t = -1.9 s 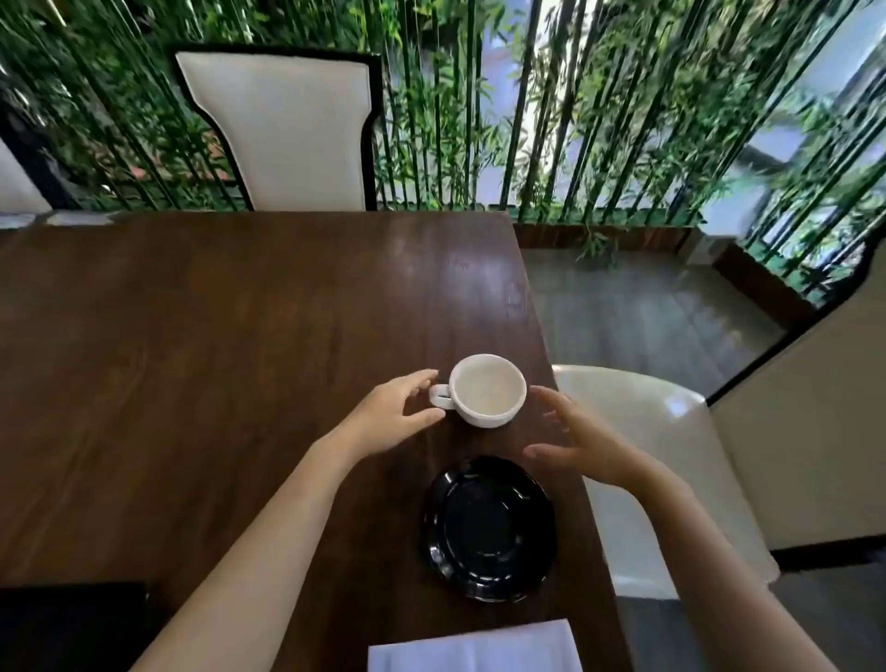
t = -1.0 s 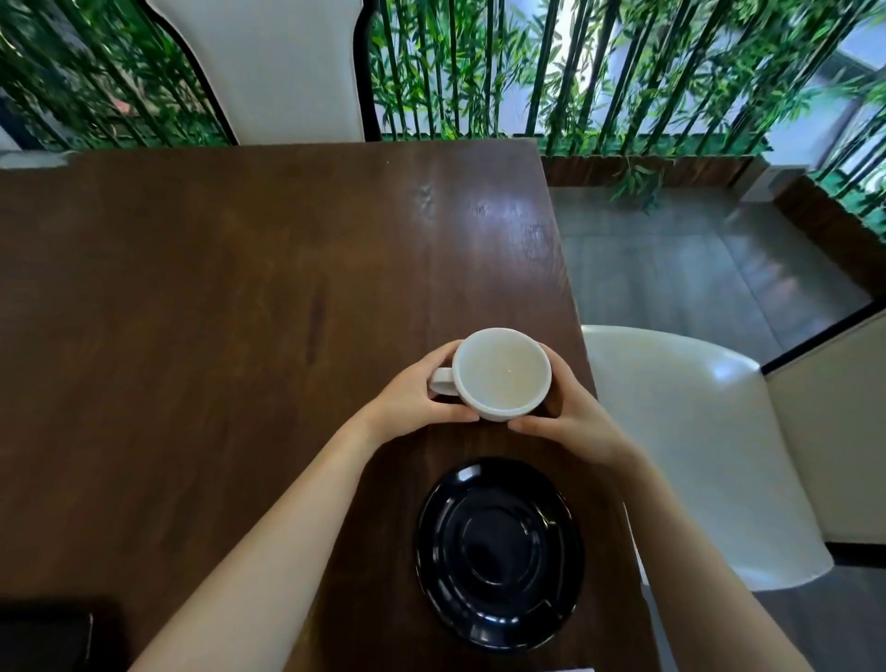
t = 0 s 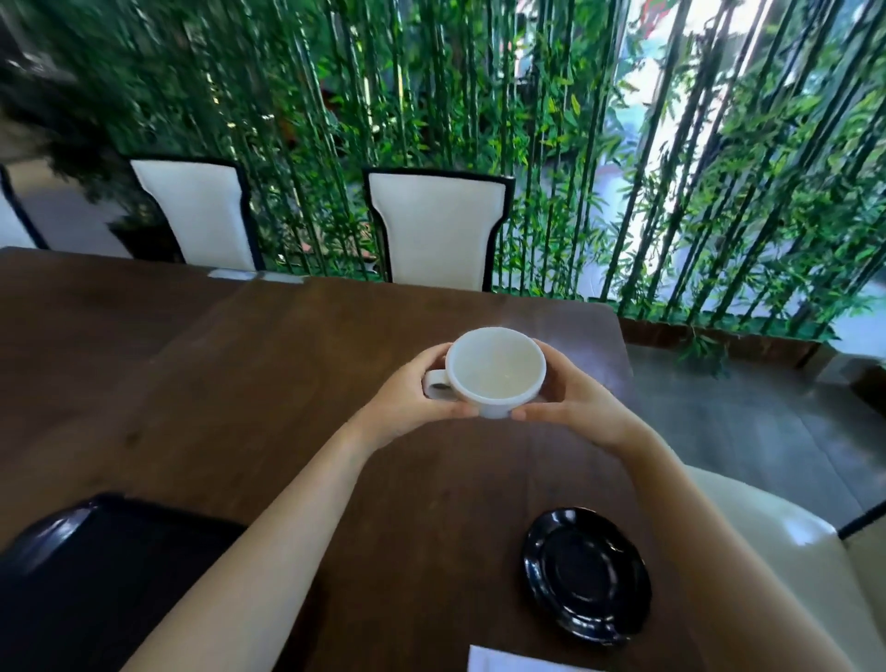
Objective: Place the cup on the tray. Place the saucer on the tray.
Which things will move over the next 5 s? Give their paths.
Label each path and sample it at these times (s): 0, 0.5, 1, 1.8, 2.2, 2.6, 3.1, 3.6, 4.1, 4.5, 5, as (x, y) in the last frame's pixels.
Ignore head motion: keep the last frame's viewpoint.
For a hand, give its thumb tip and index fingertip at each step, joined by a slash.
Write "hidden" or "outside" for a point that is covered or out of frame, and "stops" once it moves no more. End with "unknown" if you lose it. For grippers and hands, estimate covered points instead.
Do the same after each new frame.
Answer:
white cup: (494, 370) (255, 430) (37, 525) (96, 549) stops
left hand: (484, 407)/(471, 345) (238, 478)/(227, 409) (15, 575)/(24, 499) (77, 592)/(83, 530) (61, 606)/(75, 534) (45, 541)/(74, 486) (251, 491)/(281, 437) (502, 515)/(513, 459) (554, 547)/(553, 497) (548, 571)/(531, 511) (544, 570)/(543, 531)
right hand: (509, 420)/(509, 346) (277, 484)/(289, 397) (51, 578)/(69, 484) (107, 592)/(125, 521) (143, 570)/(167, 501) (201, 542)/(216, 476) (356, 519)/(364, 443) (612, 555)/(582, 459) (680, 590)/(646, 520) (629, 605)/(615, 533) (620, 592)/(611, 526)

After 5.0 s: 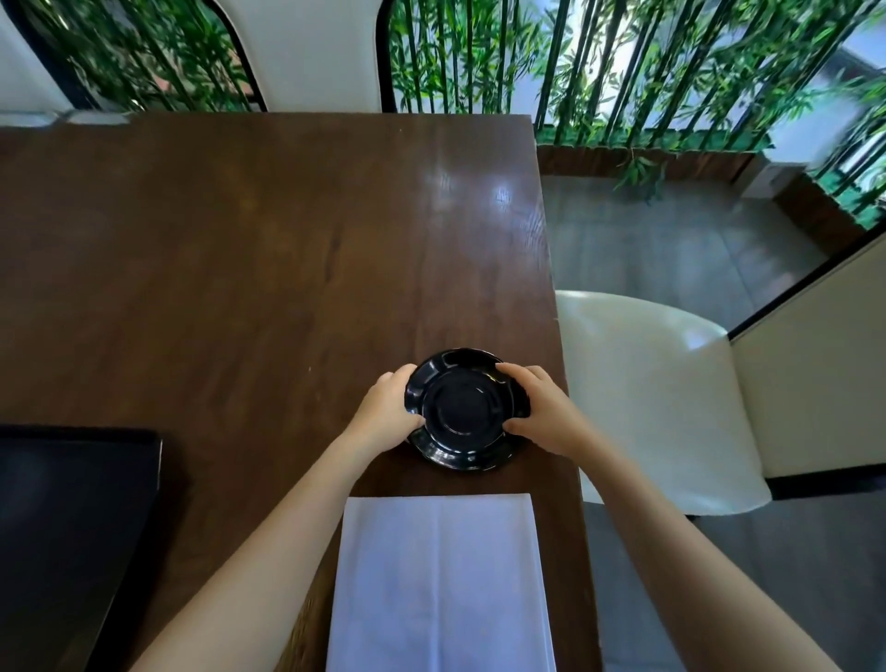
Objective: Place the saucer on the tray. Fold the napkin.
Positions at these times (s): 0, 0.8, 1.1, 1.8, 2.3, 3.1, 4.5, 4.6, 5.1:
black saucer: (465, 409) (338, 380) (129, 414) outside outside outside outside stops
left hand: (424, 415)/(426, 378) (277, 396)/(279, 327) (54, 447)/(41, 355) outside outside outside (395, 552)/(411, 493) (408, 570)/(425, 509) outside/(418, 638)
right hand: (501, 423)/(497, 362) (404, 392)/(376, 305) (221, 410)/(185, 312) outside outside outside (511, 573)/(498, 490) (524, 596)/(510, 511) outside/(499, 629)

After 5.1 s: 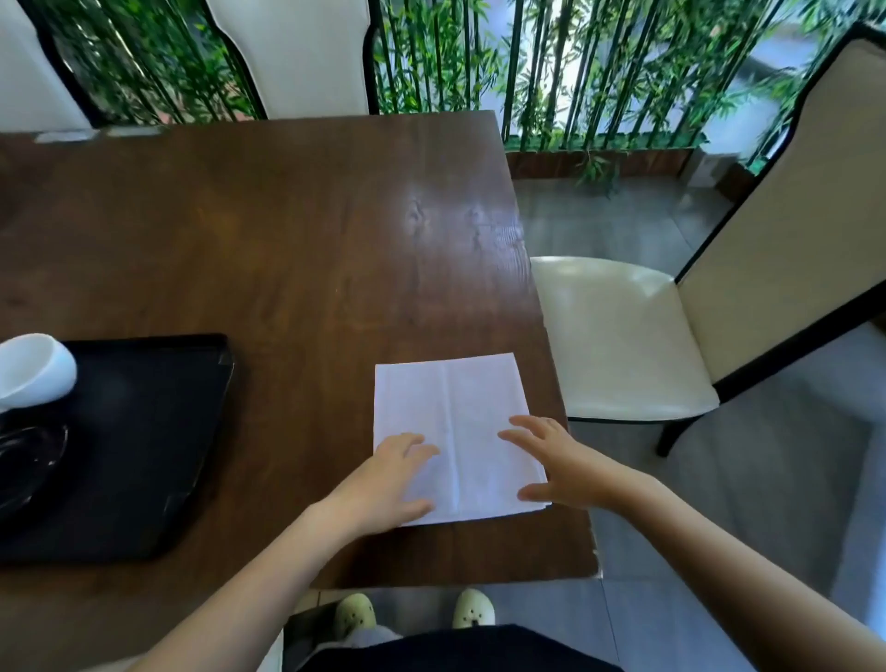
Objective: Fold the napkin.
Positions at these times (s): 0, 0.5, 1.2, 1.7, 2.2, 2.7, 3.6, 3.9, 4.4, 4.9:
white napkin: (454, 436) (452, 440) (466, 438) (446, 446) (428, 437) (420, 417) (407, 410) (413, 408) stops
left hand: (434, 497)/(439, 439) (395, 523)/(412, 520) (366, 469)/(377, 474) (400, 523)/(399, 515) (374, 488)/(374, 485) (344, 410)/(347, 408) (366, 399)/(363, 377) (379, 413)/(372, 385) (383, 414)/(370, 383) (383, 397)/(385, 360)
right hand: (514, 489)/(496, 426) (530, 524)/(518, 482) (513, 527)/(511, 530) (409, 523)/(413, 494) (507, 464)/(507, 463) (479, 377)/(479, 379) (449, 370)/(449, 349) (389, 416)/(389, 378) (450, 396)/(455, 361) (460, 416)/(468, 374)

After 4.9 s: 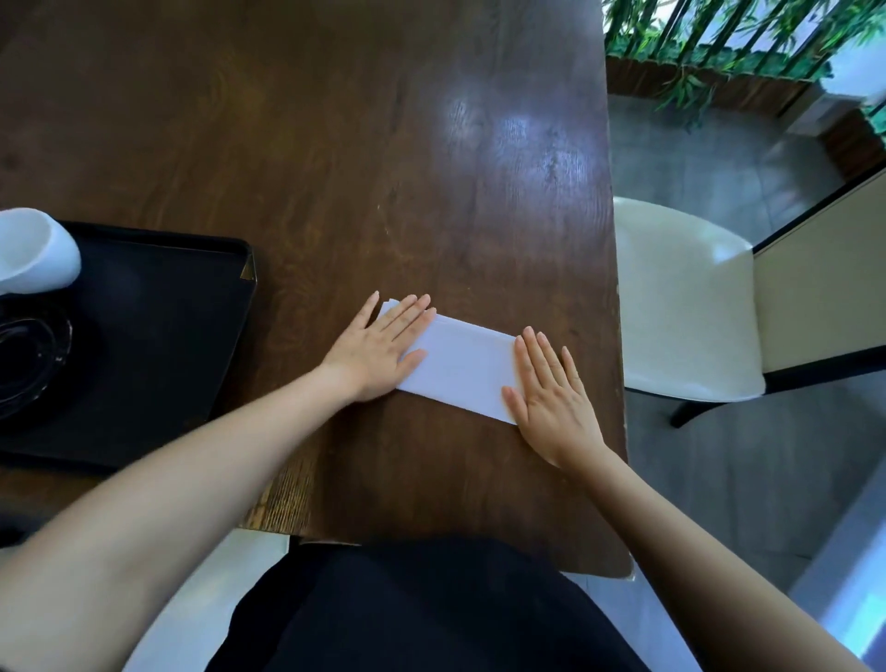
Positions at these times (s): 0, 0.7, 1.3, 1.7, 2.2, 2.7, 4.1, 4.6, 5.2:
white napkin: (464, 364) (445, 387) (449, 392) (451, 393) (452, 388) (445, 357) (437, 350) (442, 350) (456, 359)
left hand: (421, 347)/(428, 304) (469, 423)/(459, 371) (473, 461)/(460, 397) (436, 472)/(427, 485) (433, 460)/(431, 457) (409, 350)/(411, 350) (430, 340)/(426, 303) (428, 341)/(423, 300) (437, 314)/(435, 309)
right hand: (506, 383)/(522, 337) (505, 486)/(508, 441) (498, 470)/(482, 425) (512, 464)/(504, 447) (496, 450)/(492, 441) (471, 344)/(469, 343) (440, 342)/(451, 299) (457, 348)/(462, 304) (507, 381)/(512, 383)

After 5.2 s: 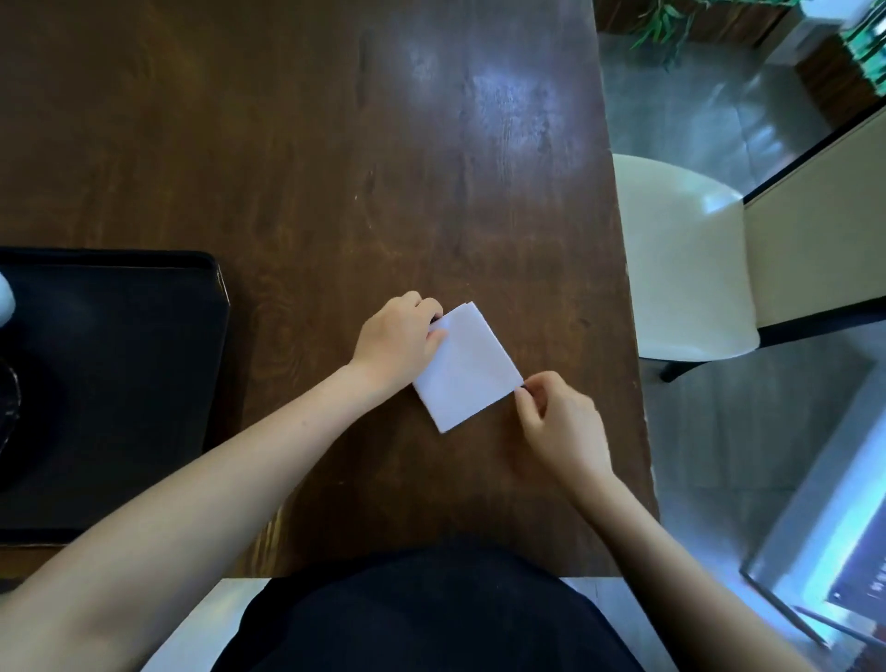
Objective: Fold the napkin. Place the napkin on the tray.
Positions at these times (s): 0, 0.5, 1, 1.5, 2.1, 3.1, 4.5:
white napkin: (464, 366) (471, 357) (495, 273) (539, 220) (410, 195) outside (62, 391)
left hand: (438, 319)/(434, 311) (435, 323)/(439, 337) (459, 218)/(448, 239) (477, 147)/(477, 202) (297, 112)/(329, 173) outside (89, 431)/(49, 409)
right hand: (521, 386)/(526, 386) (512, 341)/(516, 339) (554, 231)/(545, 241) (606, 146)/(602, 214) (477, 63)/(500, 160) outside/(16, 277) (95, 418)/(111, 312)

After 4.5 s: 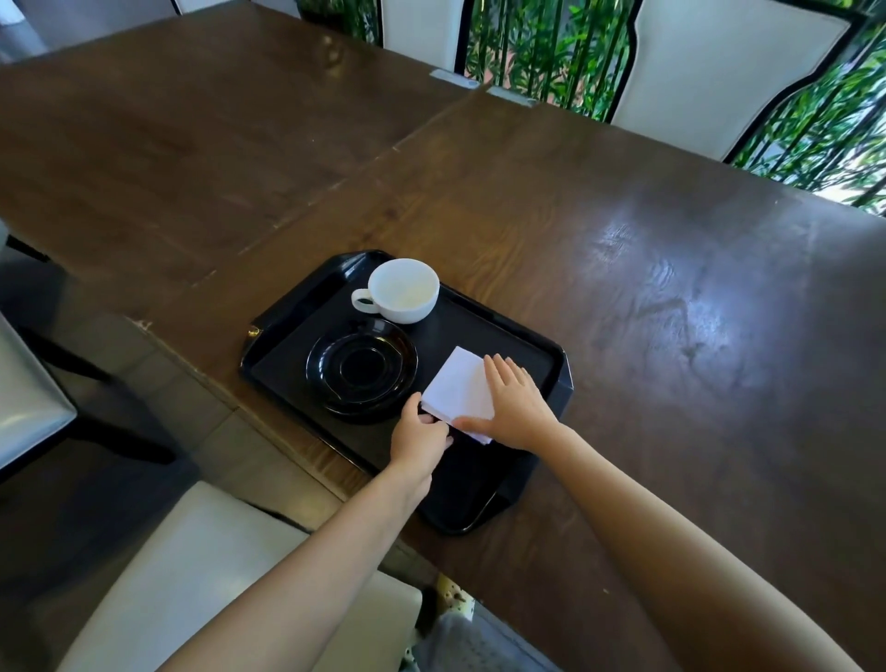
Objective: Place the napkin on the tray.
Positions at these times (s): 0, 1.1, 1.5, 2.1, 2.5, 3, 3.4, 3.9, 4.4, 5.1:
white cup: (403, 291) (403, 291) (405, 291) (425, 290) stops
left hand: (447, 424)/(418, 392) (340, 301)/(335, 280) (356, 286)/(357, 279) (384, 268)/(386, 263) (383, 267)/(381, 258) (325, 352)/(325, 328) (308, 358)/(320, 328) (317, 357)/(317, 324) (330, 345)/(336, 313) (427, 405)/(439, 397)
right hand: (452, 417)/(489, 353) (428, 336)/(450, 290) (409, 315)/(425, 271) (412, 314)/(450, 277) (413, 314)/(455, 277) (399, 381)/(417, 340) (387, 392)/(414, 337) (447, 408)/(478, 348) (443, 413)/(479, 353) (443, 420)/(494, 365)

